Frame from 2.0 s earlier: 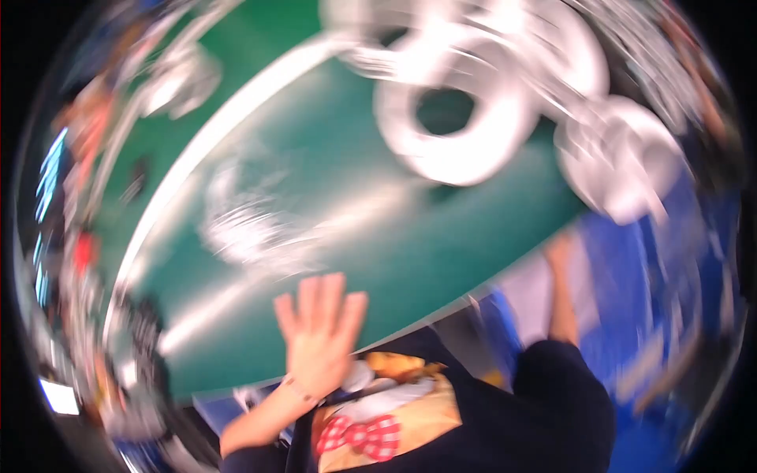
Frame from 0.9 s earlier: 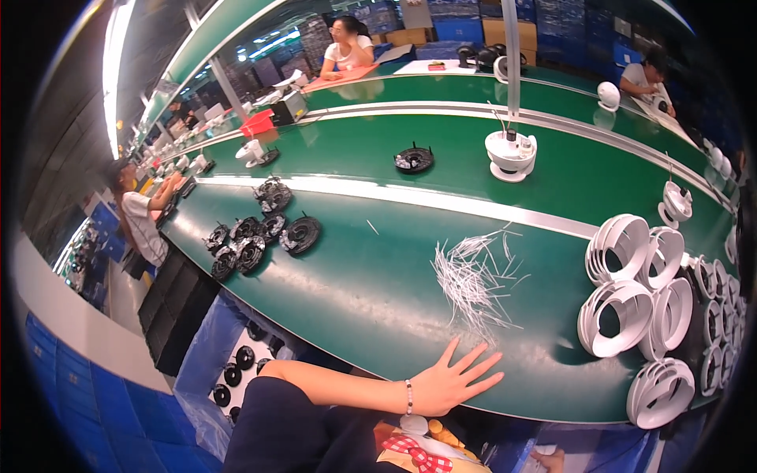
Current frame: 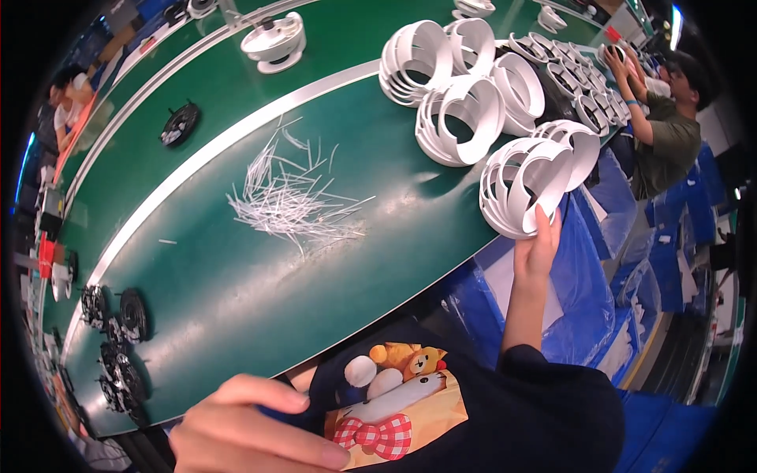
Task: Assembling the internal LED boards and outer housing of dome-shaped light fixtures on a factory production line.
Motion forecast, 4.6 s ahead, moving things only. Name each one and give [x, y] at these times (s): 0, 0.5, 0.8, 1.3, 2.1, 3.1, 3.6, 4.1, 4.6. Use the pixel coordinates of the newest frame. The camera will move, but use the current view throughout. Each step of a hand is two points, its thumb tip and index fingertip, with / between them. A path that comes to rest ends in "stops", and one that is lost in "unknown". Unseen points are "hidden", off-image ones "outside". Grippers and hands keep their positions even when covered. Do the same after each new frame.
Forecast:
white housing ring: hidden hidden hidden hidden [545, 184] [250, 264] [206, 210] [196, 246] [210, 258]
black disc with circuit board: [180, 124] [180, 124] [180, 124] [180, 124] [236, 93] [202, 205] [230, 208] [235, 246] [234, 255]
right hand: [540, 208]/[551, 200] [513, 235]/[568, 227] [498, 268]/[576, 250] [469, 279]/[553, 259] [515, 213]/[527, 209] [275, 314]/[227, 243] [215, 259]/[213, 150] [219, 302]/[190, 193] [232, 304]/[191, 214]

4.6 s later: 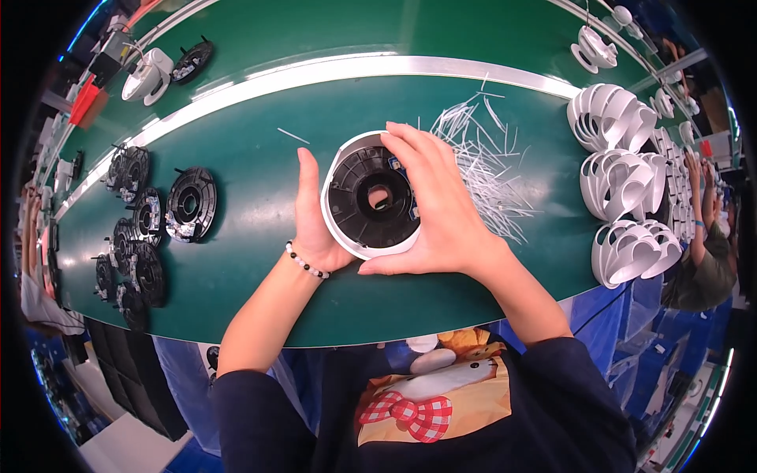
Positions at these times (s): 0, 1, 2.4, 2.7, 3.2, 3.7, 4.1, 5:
white housing ring: [376, 195] [404, 192] [374, 179] [376, 182] [392, 179] [394, 171] [407, 169] [558, 46]
black disc with circuit board: [374, 195] [396, 192] [375, 184] [374, 184] [387, 180] [396, 166] [408, 167] [528, 43]
left hand: [298, 149]/[387, 148] [333, 144]/[399, 139] [316, 175]/[362, 127] [326, 180]/[351, 122] [333, 154]/[371, 140] [317, 141]/[355, 149] [313, 141]/[349, 141] [407, 21]/[418, 42]
right hand: [376, 258]/[392, 135] [385, 254]/[410, 122] [342, 245]/[415, 122] [327, 247]/[414, 128] [336, 236]/[424, 122] [437, 140]/[428, 144] [439, 137]/[422, 139] [531, 266]/[555, 236]

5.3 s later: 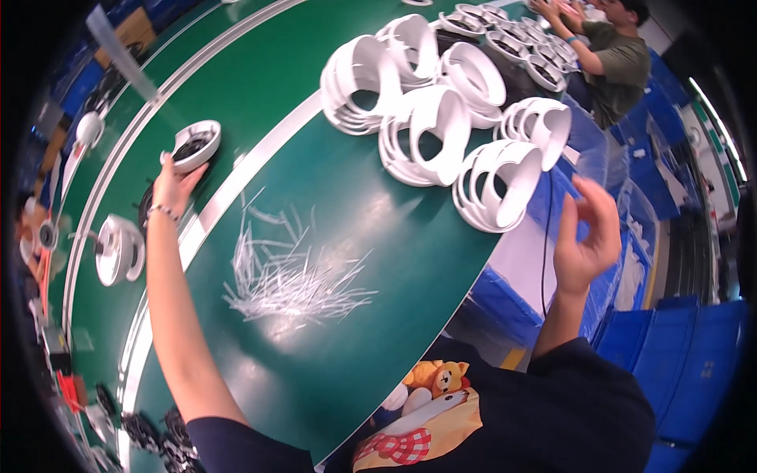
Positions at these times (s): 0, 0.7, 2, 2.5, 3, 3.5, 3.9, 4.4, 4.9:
white housing ring: hidden [555, 221] [304, 375] [251, 309] [261, 337] [257, 341] [241, 329] [270, 311] [273, 327]
black disc with circuit board: [148, 203] [188, 177] [196, 321] [246, 314] [256, 340] [256, 341] [244, 331] [264, 309] [267, 320]
left hand: [166, 152]/[187, 154] [178, 177]/[160, 165] [176, 370]/[166, 362] [189, 390]/[194, 343] [197, 372]/[205, 344] [196, 384]/[210, 346] [182, 375]/[196, 332] [210, 332]/[250, 307] [216, 332]/[243, 316]
right hand: [569, 198]/[578, 184] [615, 177]/[621, 161] [325, 421]/[244, 377] [252, 390]/[190, 308] [269, 406]/[194, 344] [270, 406]/[199, 349] [262, 409]/[197, 340] [282, 359]/[255, 344] [283, 339]/[250, 333]

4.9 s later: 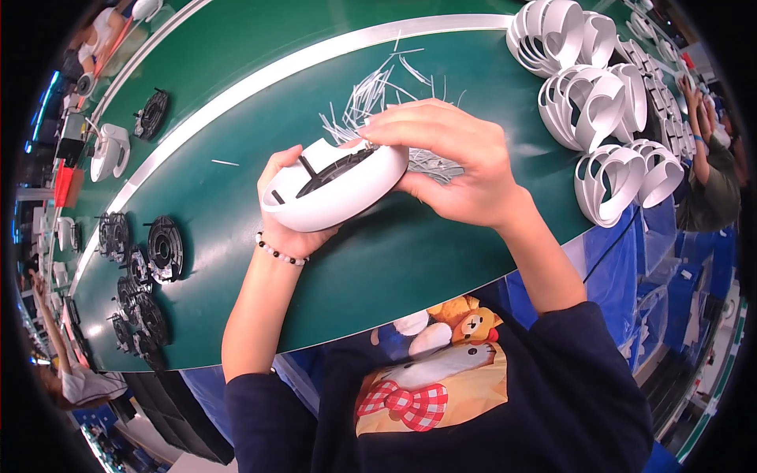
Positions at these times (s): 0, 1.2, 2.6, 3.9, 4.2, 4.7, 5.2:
white housing ring: [335, 183] outside stops
black disc with circuit board: [335, 173] outside stops
white housing ring: hidden [612, 185] [300, 162] [260, 204] [267, 163] [286, 11] [284, 4]
black disc with circuit board: [151, 115] [151, 115] [187, 158] [245, 210] [262, 164] [283, 16] [283, 5]
left hand: [295, 139]/[341, 138] [247, 12]/[235, 23] [229, 160]/[215, 128] [209, 172]/[284, 145] [236, 148]/[280, 116] [251, 21]/[262, 20] [173, 111]/[171, 94]
right hand: [392, 175]/[379, 137] [613, 216]/[614, 211] [291, 238]/[349, 85] [310, 254]/[274, 134] [302, 220]/[319, 96] [645, 197]/[655, 181] [621, 153]/[618, 141]

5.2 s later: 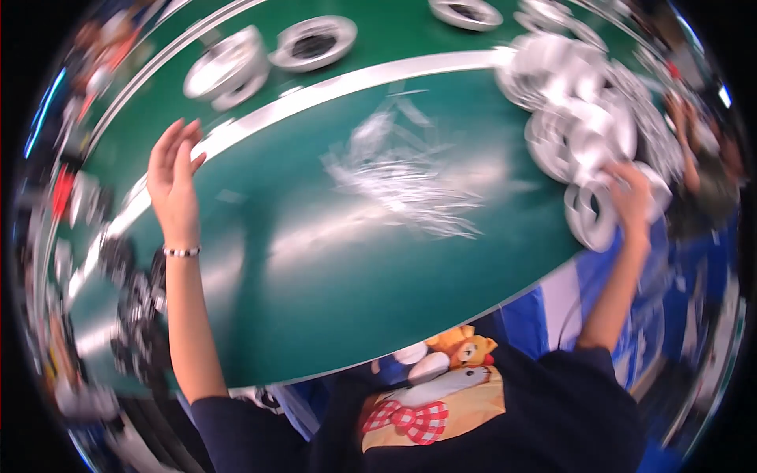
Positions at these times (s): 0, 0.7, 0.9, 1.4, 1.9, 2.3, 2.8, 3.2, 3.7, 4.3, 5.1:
white housing ring: [597, 207] [386, 289] [381, 291] [377, 293] [357, 297] [300, 255] [298, 265] [293, 283] [296, 261] [302, 48] [411, 12]
black disc with circuit board: [159, 272] [195, 245] [213, 220] [205, 227] [247, 239] [274, 278] [288, 267] [296, 279] [300, 256] [301, 49] [410, 12]
left hand: [184, 142]/[181, 122] [188, 231]/[164, 219] [209, 211]/[196, 215] [220, 213]/[206, 200] [270, 227]/[247, 206] [235, 231]/[304, 195] [245, 219]/[293, 199] [231, 225]/[310, 208] [259, 239]/[303, 199] [250, 57]/[268, 54] [178, 101]/[174, 79]
right hand: [612, 181]/[610, 170] [404, 240]/[403, 227] [386, 271]/[375, 207] [402, 349]/[369, 243] [381, 336]/[361, 236] [329, 303]/[322, 162] [335, 315]/[321, 176] [346, 313]/[287, 220] [323, 301]/[315, 195] [419, 430]/[429, 421] [626, 239]/[625, 230]

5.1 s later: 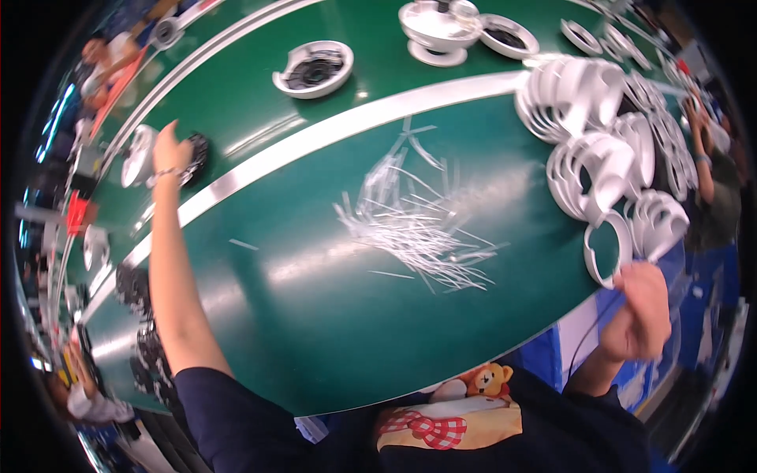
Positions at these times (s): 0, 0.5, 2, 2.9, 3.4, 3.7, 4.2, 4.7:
white housing ring: [608, 248] [599, 245] [322, 271] [298, 294] [284, 270] [296, 122] [339, 73] [339, 73]
black disc with circuit board: [193, 158] [185, 158] [306, 284] [299, 295] [283, 277] [291, 125] [339, 74] [339, 74]
left hand: [179, 141]/[173, 119] [169, 152]/[168, 155] [274, 323]/[308, 258] [232, 273]/[289, 248] [230, 260]/[273, 241] [226, 255]/[263, 232] [246, 264]/[283, 247] [218, 288]/[240, 264]
right hand: [629, 286]/[627, 281] [589, 284]/[595, 275] [318, 329]/[340, 204] [324, 341]/[273, 250] [322, 301]/[291, 302] [311, 149]/[289, 140] [452, 122]/[422, 103] [621, 137]/[614, 120]

